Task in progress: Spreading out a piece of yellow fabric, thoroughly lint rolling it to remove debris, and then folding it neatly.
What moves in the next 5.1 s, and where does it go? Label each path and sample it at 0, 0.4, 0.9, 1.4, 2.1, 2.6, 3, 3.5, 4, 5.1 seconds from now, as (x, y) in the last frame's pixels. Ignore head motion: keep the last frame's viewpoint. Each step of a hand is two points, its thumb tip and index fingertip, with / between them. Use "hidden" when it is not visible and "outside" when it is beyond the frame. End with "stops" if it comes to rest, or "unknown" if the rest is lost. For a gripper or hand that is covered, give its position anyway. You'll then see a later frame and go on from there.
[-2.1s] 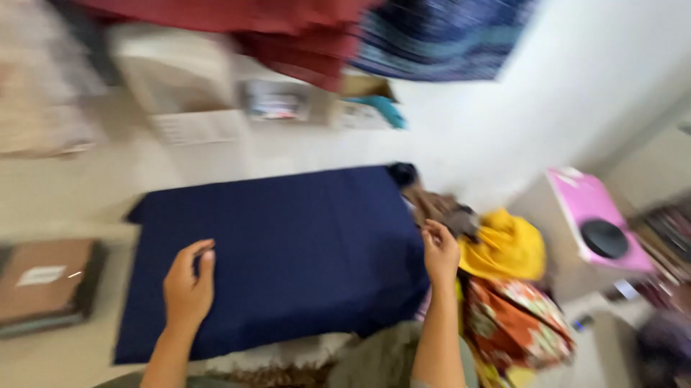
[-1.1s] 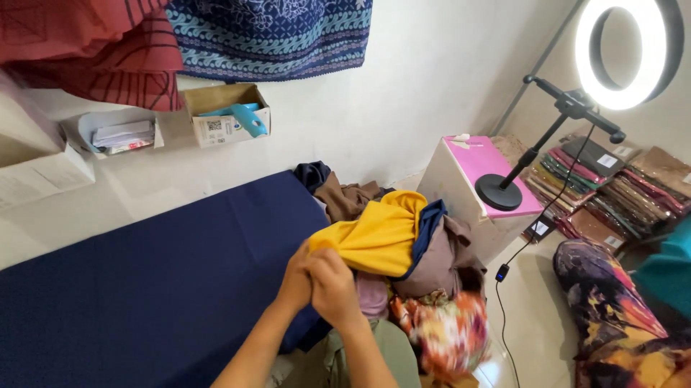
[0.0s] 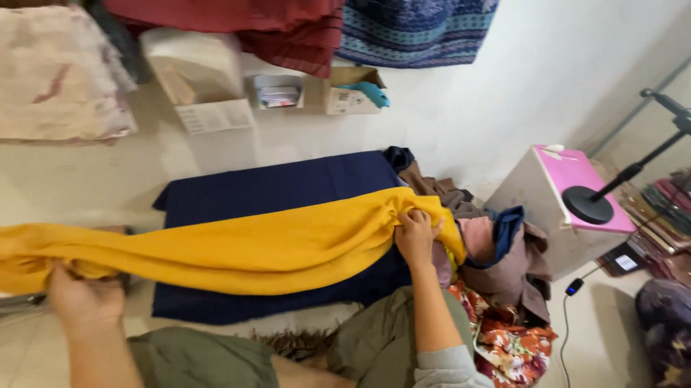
yellow fabric: (254, 250) (220, 240) (284, 227) (289, 230) (248, 287) (238, 277) (255, 273) (266, 290) (275, 284) (280, 273)
left hand: (52, 260)/(71, 238) outside (118, 265)/(147, 266) (288, 275)/(296, 281) (192, 327)/(203, 324) (183, 326)/(188, 332) (120, 366)/(143, 371) (155, 272)/(149, 256) (157, 246)/(142, 238) outside
right hand: (399, 226)/(399, 218) (449, 185)/(458, 176) (373, 205)/(383, 195) (391, 201)/(395, 205) (293, 265)/(285, 233) (258, 214)/(243, 203) (388, 169)/(383, 164) (363, 269)/(339, 247) (324, 324)/(314, 310) (506, 176)/(500, 178)

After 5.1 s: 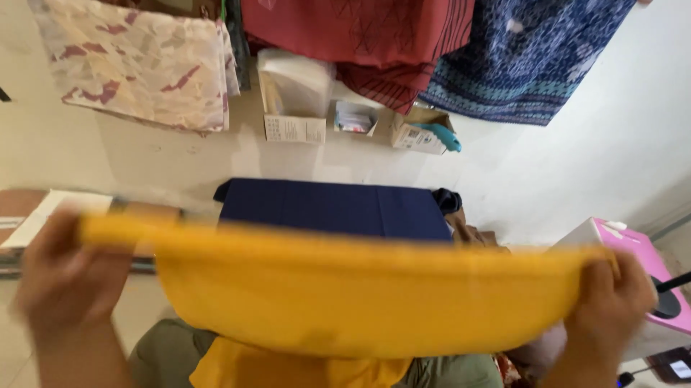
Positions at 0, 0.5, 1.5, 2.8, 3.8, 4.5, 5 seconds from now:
yellow fabric: (351, 302) (332, 253) (333, 256) (329, 249) (328, 283) (333, 278) (333, 254)
blue-handled lint roller: (438, 134) (438, 134) (438, 134) (438, 134) (438, 134) (438, 134) (432, 117)
left hand: (87, 265)/(84, 214) (250, 186)/(231, 171) (248, 192)/(243, 196) (226, 205)/(216, 197) (217, 296)/(206, 310) (209, 282)/(201, 296) (193, 273)/(194, 283)
right hand: (598, 257)/(589, 257) (437, 195)/(441, 198) (429, 211)/(431, 210) (468, 232)/(467, 229) (459, 309)/(467, 307) (461, 307)/(461, 302) (432, 124)/(451, 105)

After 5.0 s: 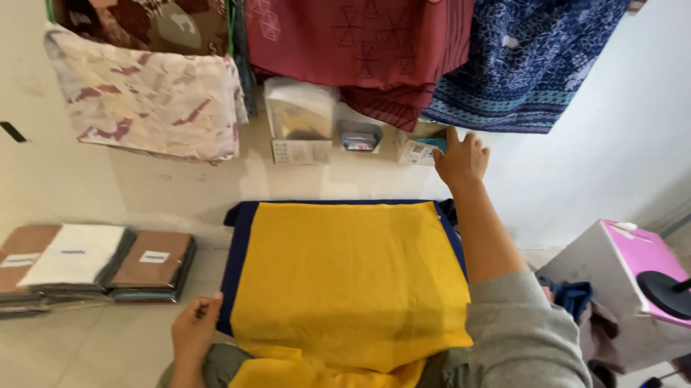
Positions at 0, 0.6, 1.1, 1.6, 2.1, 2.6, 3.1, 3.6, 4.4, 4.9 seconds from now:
blue-handled lint roller: (436, 143) (352, 295) (251, 220) (346, 316) (297, 214) (371, 295) (341, 229) (393, 291) (434, 353) (405, 218)
left hand: (217, 299)/(218, 309) (218, 291)/(221, 303) (199, 289)/(204, 300) (263, 247)/(258, 238) (265, 254)/(259, 240) (273, 259)/(262, 241) (273, 262)/(260, 245) (273, 267)/(261, 248) (273, 270)/(261, 252) (272, 273)/(259, 257)
right hand: (436, 150)/(453, 132) (372, 329)/(369, 299) (255, 236)/(253, 215) (360, 346)/(360, 325) (299, 234)/(299, 214) (377, 329)/(380, 301) (347, 250)/(348, 228) (402, 324)/(404, 296) outside/(449, 360) (408, 229)/(413, 216)

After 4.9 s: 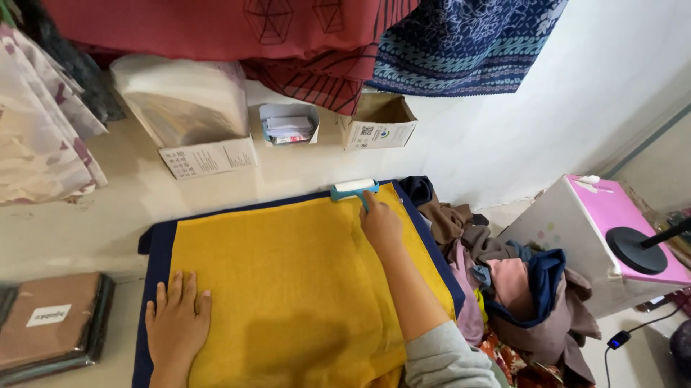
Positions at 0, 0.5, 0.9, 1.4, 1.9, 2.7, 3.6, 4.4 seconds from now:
yellow fabric: (302, 293) (302, 293) (302, 293) (302, 293) (302, 293) (302, 293) (306, 309) (306, 308)
blue-handled lint roller: (358, 194) (448, 326) (404, 203) (437, 250) (319, 318) (471, 286) (401, 117) (401, 117)
left hand: (208, 295)/(188, 277) (207, 298)/(188, 275) (206, 297)/(187, 278) (207, 294)/(188, 275) (199, 326)/(194, 300) (206, 332)/(201, 307) (171, 347)/(169, 334) (169, 382)/outside
right hand: (363, 210)/(367, 193) (467, 373)/(468, 338) (410, 222)/(415, 205) (449, 277)/(453, 255) (359, 330)/(341, 312) (503, 293)/(484, 275) (441, 194)/(445, 168) (434, 302)/(436, 298)

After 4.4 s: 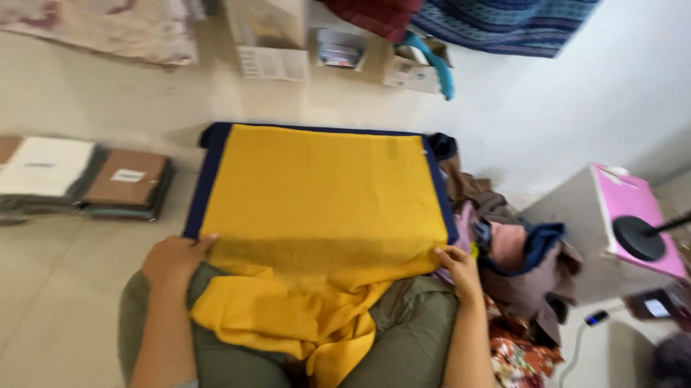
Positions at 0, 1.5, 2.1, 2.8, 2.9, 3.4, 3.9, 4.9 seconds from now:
yellow fabric: (324, 221) (313, 215) (323, 198) (305, 201) (305, 201) (306, 223) (319, 227) (324, 202)
left hand: (211, 237)/(198, 253) (183, 117)/(186, 122) (232, 127)/(228, 133) (182, 158)/(172, 157) (173, 198)/(167, 197) (197, 223)/(187, 233) (205, 229)/(197, 231) (193, 224)/(178, 212)
right hand: (436, 249)/(439, 248) (478, 143)/(477, 148) (422, 138)/(424, 145) (452, 190)/(455, 196) (442, 219)/(442, 230) (405, 245)/(404, 253) (452, 252)/(450, 256) (446, 61)/(452, 51)

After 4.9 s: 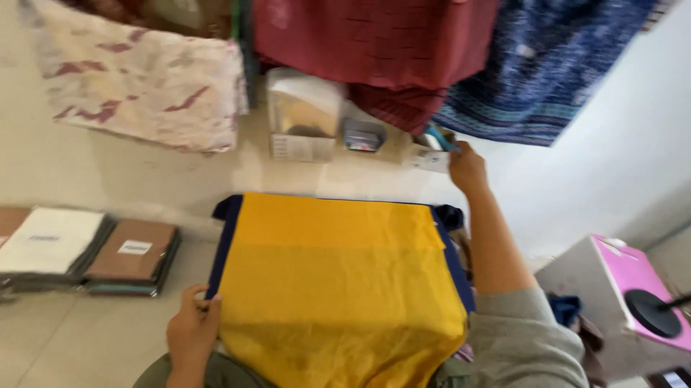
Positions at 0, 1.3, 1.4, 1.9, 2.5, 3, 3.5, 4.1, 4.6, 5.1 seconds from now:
blue-handled lint roller: (441, 140) (309, 326) (314, 324) (292, 203) (352, 271) (346, 242) (388, 264) (408, 285) (423, 234) (445, 272)
left hand: (217, 302)/(204, 289) (252, 240)/(249, 228) (261, 240)/(257, 225) (263, 247)/(256, 230) (264, 248)/(255, 230) (264, 250)/(256, 234) (263, 250)/(255, 234) (264, 253)/(255, 236) stops
right hand: (454, 154)/(458, 145) (323, 352)/(318, 330) (325, 356)/(321, 338) (292, 225)/(297, 205) (357, 303)/(359, 279) (350, 269)/(353, 247) (393, 296)/(397, 271) (416, 320)/(419, 295) (426, 257)/(430, 240) (451, 301)/(456, 281)

